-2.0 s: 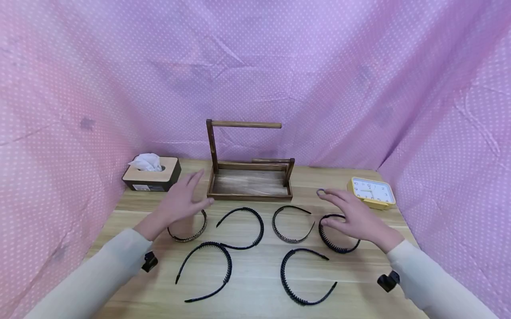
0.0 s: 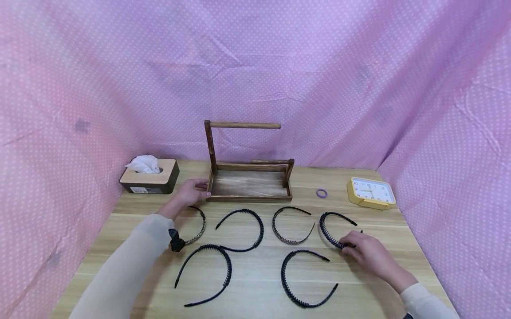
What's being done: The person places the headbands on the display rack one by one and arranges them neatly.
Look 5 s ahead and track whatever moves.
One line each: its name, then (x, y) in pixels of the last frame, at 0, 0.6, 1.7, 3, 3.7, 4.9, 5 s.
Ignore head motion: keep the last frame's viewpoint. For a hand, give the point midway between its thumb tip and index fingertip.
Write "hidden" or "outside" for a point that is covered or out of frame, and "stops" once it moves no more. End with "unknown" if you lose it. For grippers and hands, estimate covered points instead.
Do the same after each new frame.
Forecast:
black toothed headband: (325, 234) (333, 185) (268, 124) (215, 132) stops
right hand: (341, 250) (342, 203) (268, 138) (212, 142) (211, 139) (278, 195) (282, 203)

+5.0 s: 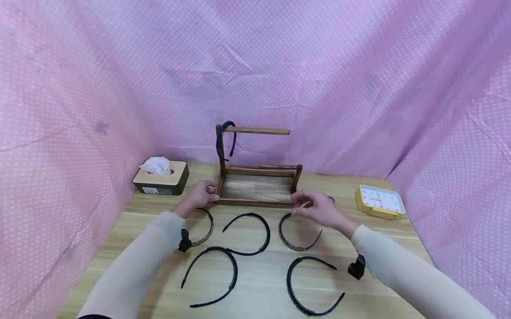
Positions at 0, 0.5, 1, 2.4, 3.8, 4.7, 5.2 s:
pinkish brown toothed headband: (283, 238) (283, 238) (283, 238) (284, 235) (316, 166) (292, 129) (261, 132)
right hand: (290, 208) (293, 234) (290, 245) (289, 248) (328, 181) (292, 138) (259, 139)

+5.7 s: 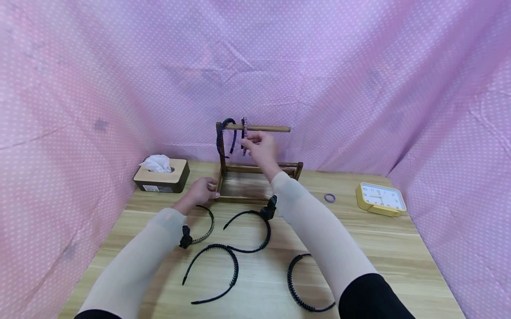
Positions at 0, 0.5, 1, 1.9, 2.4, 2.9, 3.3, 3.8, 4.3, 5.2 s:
right hand: (241, 139) (235, 141) (233, 142) (244, 147) (282, 190) (304, 247) (306, 280) (305, 297) (300, 305) (298, 302)

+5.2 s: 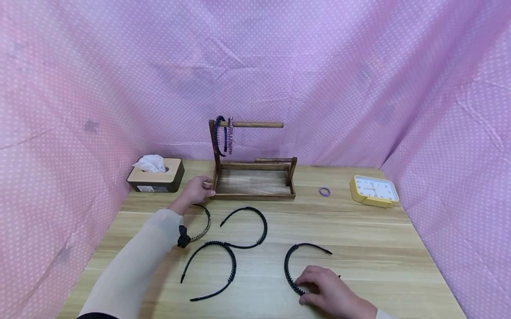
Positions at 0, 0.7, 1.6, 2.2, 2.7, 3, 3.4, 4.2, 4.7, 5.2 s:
black toothed headband: (288, 276) (285, 260) (315, 211) (325, 152) (313, 123) (303, 120) (278, 121) (247, 131) stops
right hand: (295, 296) (295, 281) (322, 222) (330, 167) (315, 138) (303, 131) (278, 128) (244, 134) stops

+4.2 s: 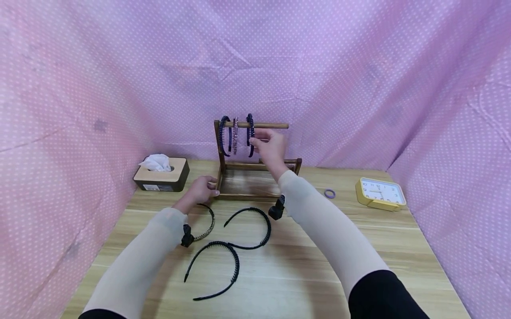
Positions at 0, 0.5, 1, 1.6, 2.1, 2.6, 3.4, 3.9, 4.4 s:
left hand: (215, 187) (215, 188) (215, 188) (214, 189) (214, 190) (214, 191) (214, 190) (211, 189) (194, 206)
right hand: (249, 135) (246, 135) (246, 136) (248, 135) (281, 151) (305, 185) (297, 191) stops

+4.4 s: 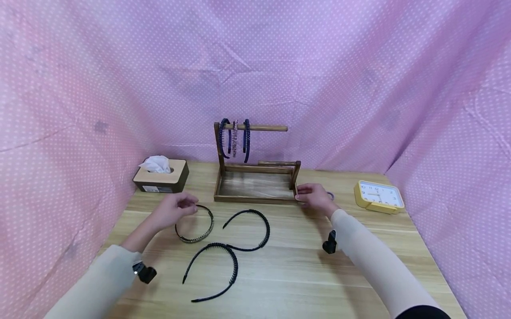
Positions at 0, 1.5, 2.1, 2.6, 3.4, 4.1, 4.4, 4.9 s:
beige and black toothed headband: (207, 234) (204, 229) (203, 213) (230, 189) (264, 168) (290, 169) stops
left hand: (193, 207) (185, 244) (192, 232) (226, 210) (265, 182) (290, 180) stops

